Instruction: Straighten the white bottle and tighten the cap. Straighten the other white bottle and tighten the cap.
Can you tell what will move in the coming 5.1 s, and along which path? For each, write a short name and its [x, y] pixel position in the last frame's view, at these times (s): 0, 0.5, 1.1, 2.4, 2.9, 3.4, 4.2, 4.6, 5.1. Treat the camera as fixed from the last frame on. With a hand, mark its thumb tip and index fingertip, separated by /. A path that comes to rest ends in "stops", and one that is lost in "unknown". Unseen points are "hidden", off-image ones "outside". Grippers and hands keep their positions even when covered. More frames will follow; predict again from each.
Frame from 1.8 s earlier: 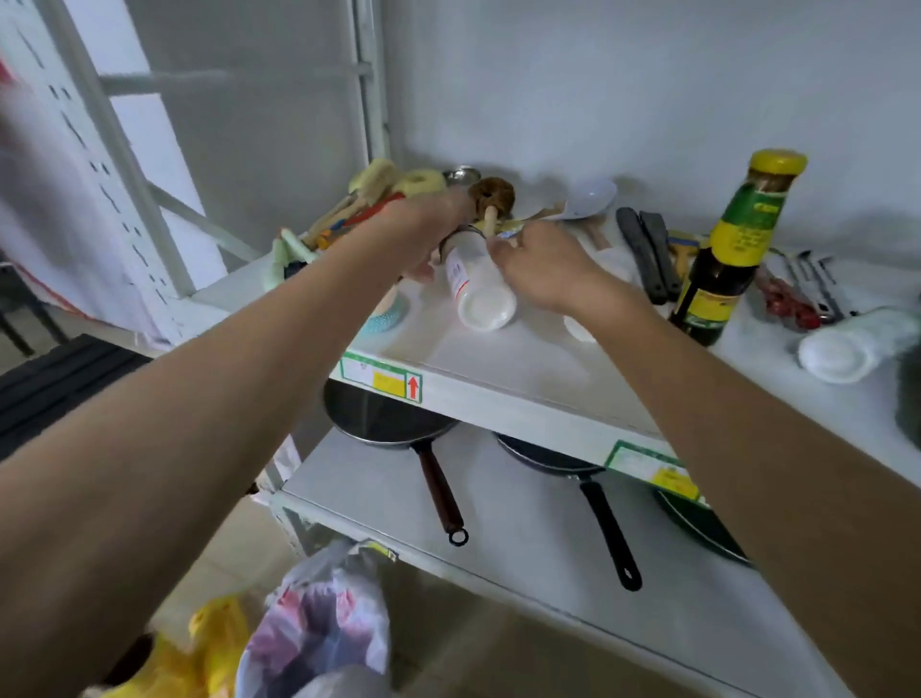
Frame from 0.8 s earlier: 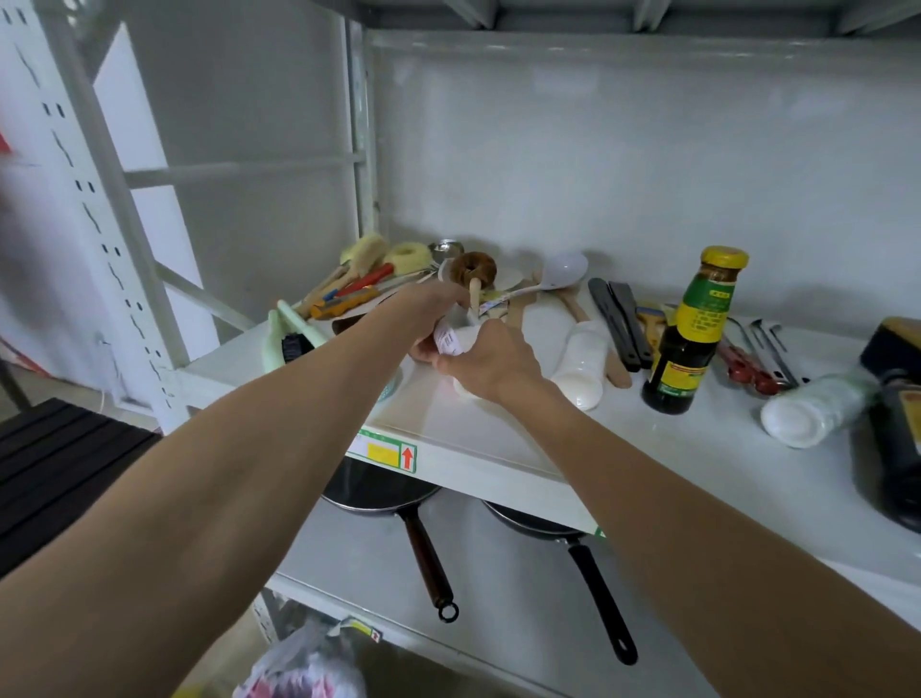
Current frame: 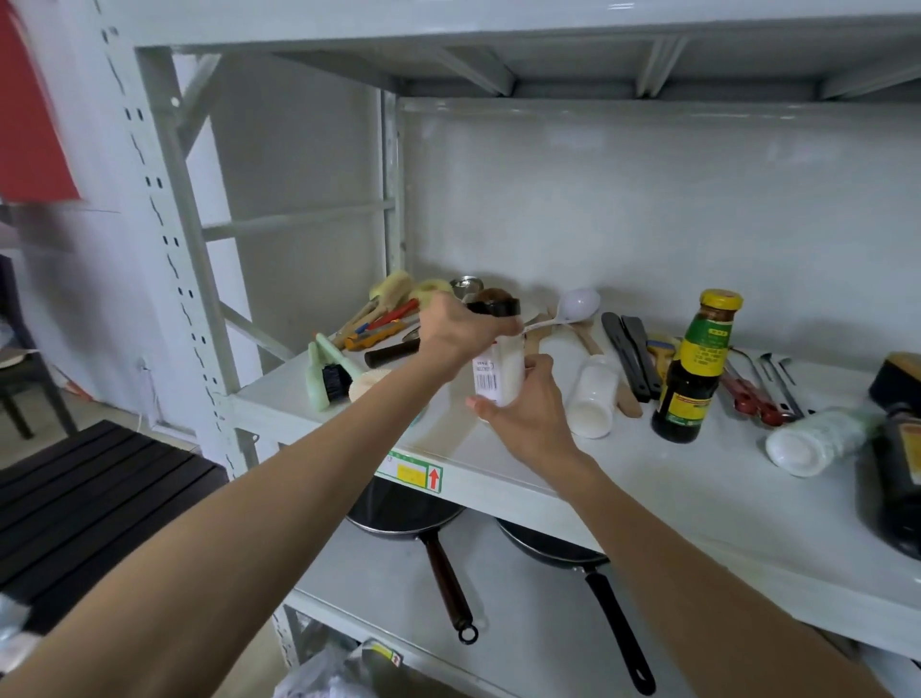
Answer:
left hand: [526, 318]/[482, 328] [539, 339]/[504, 332] [538, 323]/[503, 298] [539, 304]/[513, 308] [529, 308]/[510, 299] [531, 308]/[494, 299] [528, 313]/[495, 308] [579, 410]/[557, 379] [616, 405]/[564, 413]
right hand: [468, 398]/[514, 366] [476, 401]/[523, 366] [482, 406]/[522, 372] [473, 401]/[516, 359] [492, 403]/[519, 352] [498, 405]/[523, 350] [592, 363]/[580, 360] [612, 361]/[617, 360] [591, 361]/[609, 371]

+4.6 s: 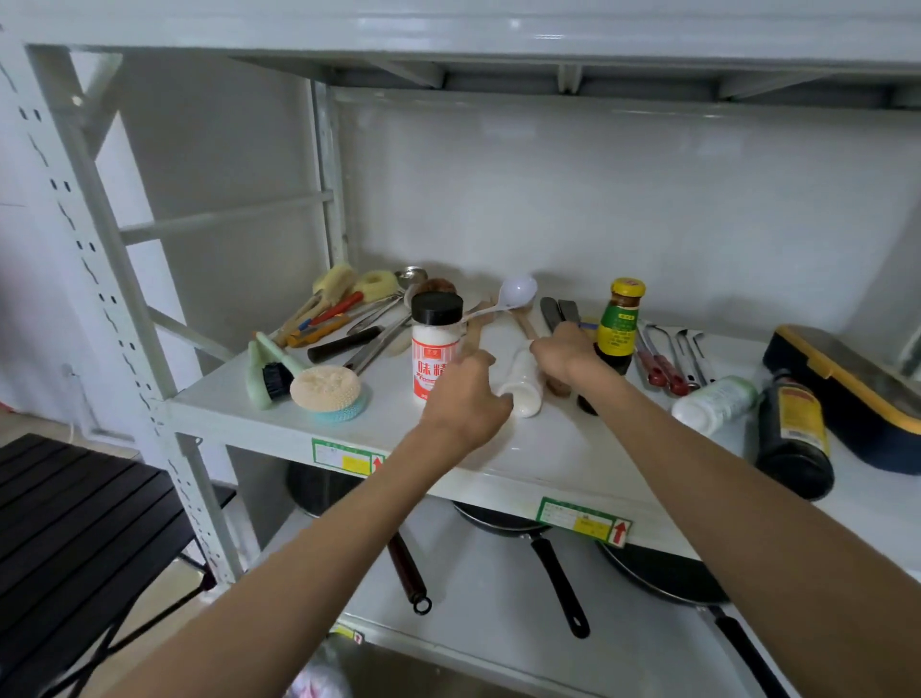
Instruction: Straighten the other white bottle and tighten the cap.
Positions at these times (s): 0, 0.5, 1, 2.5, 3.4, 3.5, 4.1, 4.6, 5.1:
white bottle with orange label: [524, 381] [525, 370] [531, 363] [532, 375] [530, 382] [529, 383] [531, 376] stops
left hand: [509, 394]/[490, 366] [543, 386]/[501, 396] [547, 409]/[507, 398] [540, 415]/[503, 391] [549, 417]/[509, 400] [551, 417]/[510, 402] [545, 417]/[507, 395] stops
right hand: [541, 346]/[547, 345] [523, 347]/[541, 354] [524, 348]/[543, 344] [552, 342]/[520, 326] [542, 352]/[516, 335] [540, 356]/[516, 336] [538, 344]/[531, 337] [545, 345]/[522, 336] [626, 388]/[619, 362]

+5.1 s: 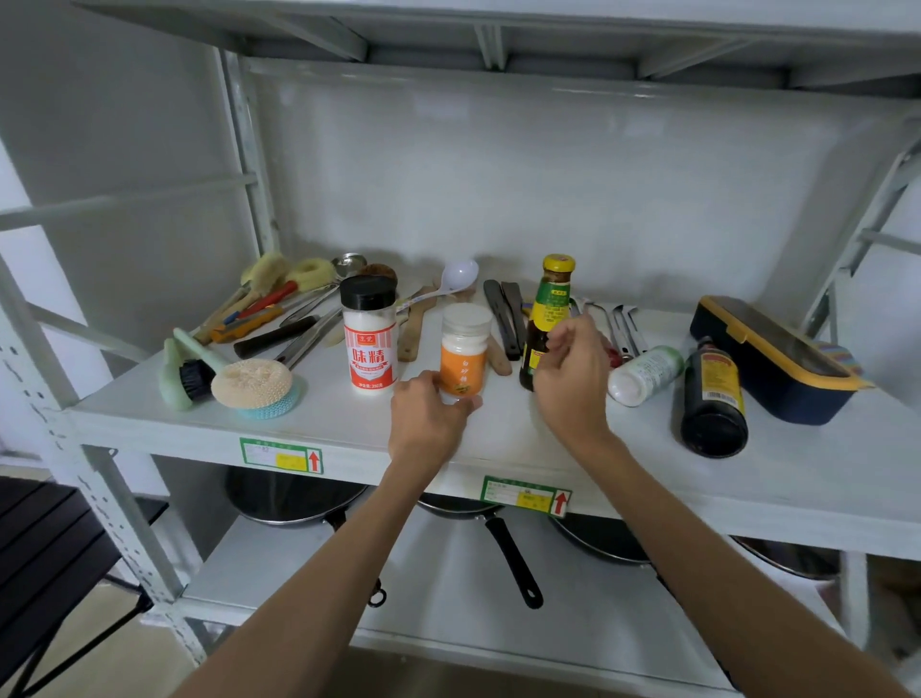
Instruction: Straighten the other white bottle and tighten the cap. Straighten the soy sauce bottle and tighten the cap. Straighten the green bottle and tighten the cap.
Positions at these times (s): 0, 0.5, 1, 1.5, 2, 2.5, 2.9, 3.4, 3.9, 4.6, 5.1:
white bottle with orange label: [463, 353] [464, 351] [487, 357] stops
dark sauce bottle with yellow cap: [547, 321] [552, 321] [560, 324] [569, 328] [561, 330] [559, 333] [560, 333] [553, 332] stops
green and white salt bottle: [646, 376] [646, 376] [646, 376] [646, 376] [646, 376] [646, 376] [646, 376] [646, 376] [646, 376] [646, 376] [666, 371]
left hand: [479, 394]/[444, 379] [479, 393]/[443, 375] [540, 351]/[550, 296] [544, 302]/[562, 264] [542, 287]/[553, 268] [549, 285]/[559, 266] [577, 268]/[569, 272] [535, 276]/[563, 273] [532, 276]/[564, 274] [534, 278]/[571, 275] [648, 379]/[637, 349]
right hand: [559, 362]/[551, 337] [528, 384]/[563, 334] [528, 383]/[545, 353] [537, 392]/[551, 357] [527, 393]/[537, 362] [513, 390]/[544, 364] [533, 395]/[538, 359] [527, 393]/[536, 359] [518, 391]/[541, 361] [681, 345]/[651, 329] [690, 339]/[675, 342]

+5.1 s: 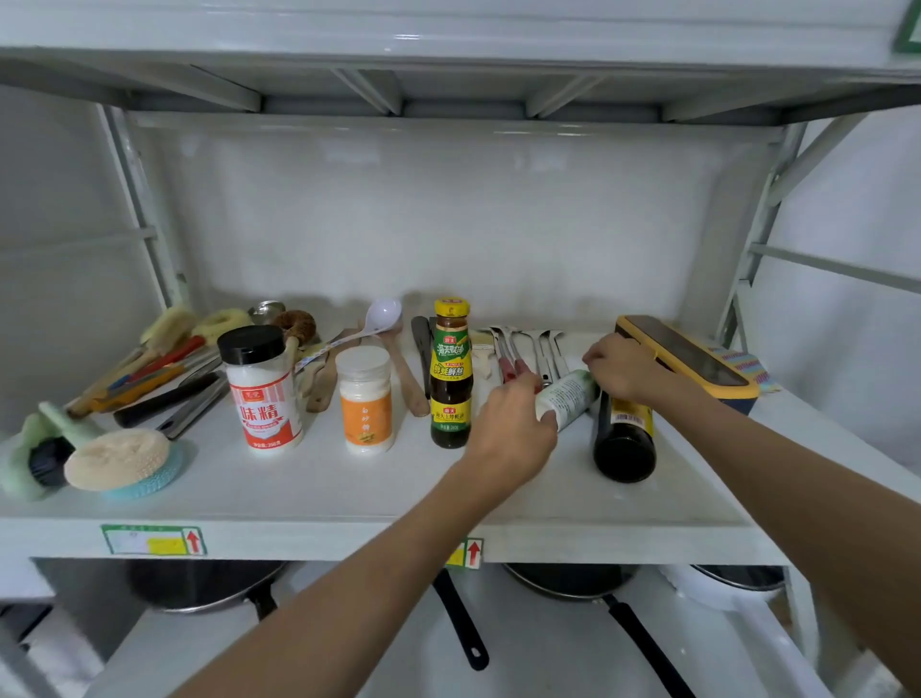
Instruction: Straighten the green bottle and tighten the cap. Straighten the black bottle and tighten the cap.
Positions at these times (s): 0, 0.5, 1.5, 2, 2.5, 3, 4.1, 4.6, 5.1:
green and white salt bottle: [566, 399] [562, 390] [547, 399] stops
large black soy sauce bottle with yellow and red label: [625, 426] [625, 426] [625, 426] [625, 426] [625, 426] [625, 426] [637, 403] [652, 383] [655, 382]
left hand: [550, 409]/[540, 378] [556, 418]/[525, 399] [584, 438]/[530, 412] [550, 433]/[524, 409] [537, 429]/[526, 407] [531, 424]/[518, 394] [664, 456]/[633, 446] [668, 500]/[638, 447] [662, 484]/[615, 431]
right hand: [597, 362]/[586, 366] [590, 353]/[587, 369] [559, 377]/[536, 359] [538, 374]/[552, 362] [569, 376]/[554, 353] [608, 359]/[584, 344] [607, 373]/[633, 374] [612, 384]/[666, 335] [622, 406]/[666, 362]

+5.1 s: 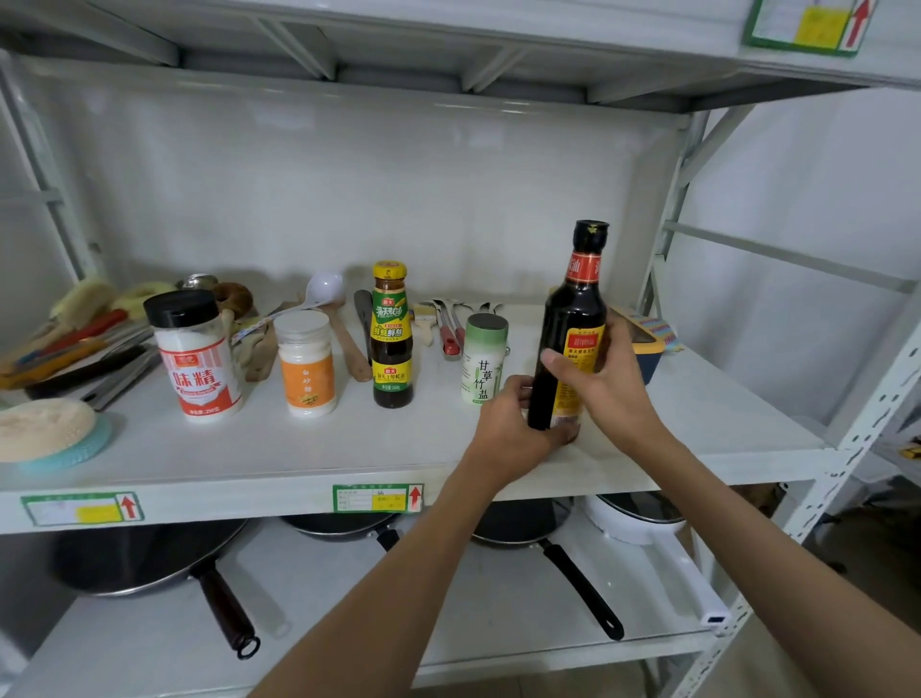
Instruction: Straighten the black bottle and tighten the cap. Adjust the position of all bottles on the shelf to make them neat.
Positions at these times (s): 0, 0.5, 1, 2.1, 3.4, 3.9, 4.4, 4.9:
large black soy sauce bottle with yellow and red label: [571, 332] [591, 339] [584, 336] stops
left hand: [579, 423]/[541, 382] [562, 420]/[543, 400] [571, 426]/[548, 387] [492, 453]/[467, 402] [227, 395]/[181, 372] [226, 394]/[190, 377] [225, 399]/[189, 380] [224, 401]/[188, 379]
right hand: [544, 355]/[583, 317] [551, 390]/[583, 354] [559, 382]/[588, 350] [570, 412]/[615, 388] [279, 407]/[325, 352] [285, 405]/[326, 355] [283, 402]/[324, 350] [291, 404]/[329, 349]

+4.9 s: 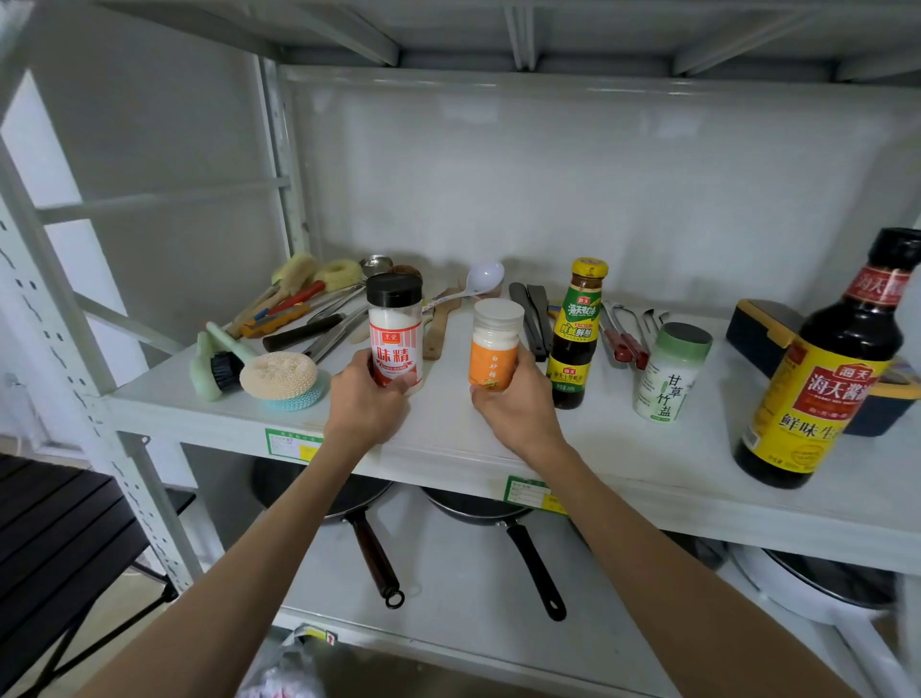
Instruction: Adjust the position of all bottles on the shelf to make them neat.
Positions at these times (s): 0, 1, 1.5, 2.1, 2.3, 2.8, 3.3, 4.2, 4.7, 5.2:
dark sauce bottle with yellow cap: [576, 335] [575, 332] [591, 335] [607, 339] stops
left hand: [415, 376]/[386, 350] [414, 378]/[386, 352] [413, 376]/[387, 351] [413, 374]/[386, 351] [414, 376]/[385, 351] [454, 380]/[407, 333] [515, 381]/[481, 373] [509, 382]/[477, 372] [535, 394]/[516, 351] [709, 456]/[679, 406]
right hand: [470, 388]/[506, 340] [541, 390]/[588, 359] [564, 391]/[594, 369] [575, 394]/[608, 367] [573, 394]/[609, 364] [611, 412]/[644, 389] [610, 417]/[632, 411] [589, 411]/[609, 385] [787, 435]/[860, 426] [764, 436]/[826, 410]

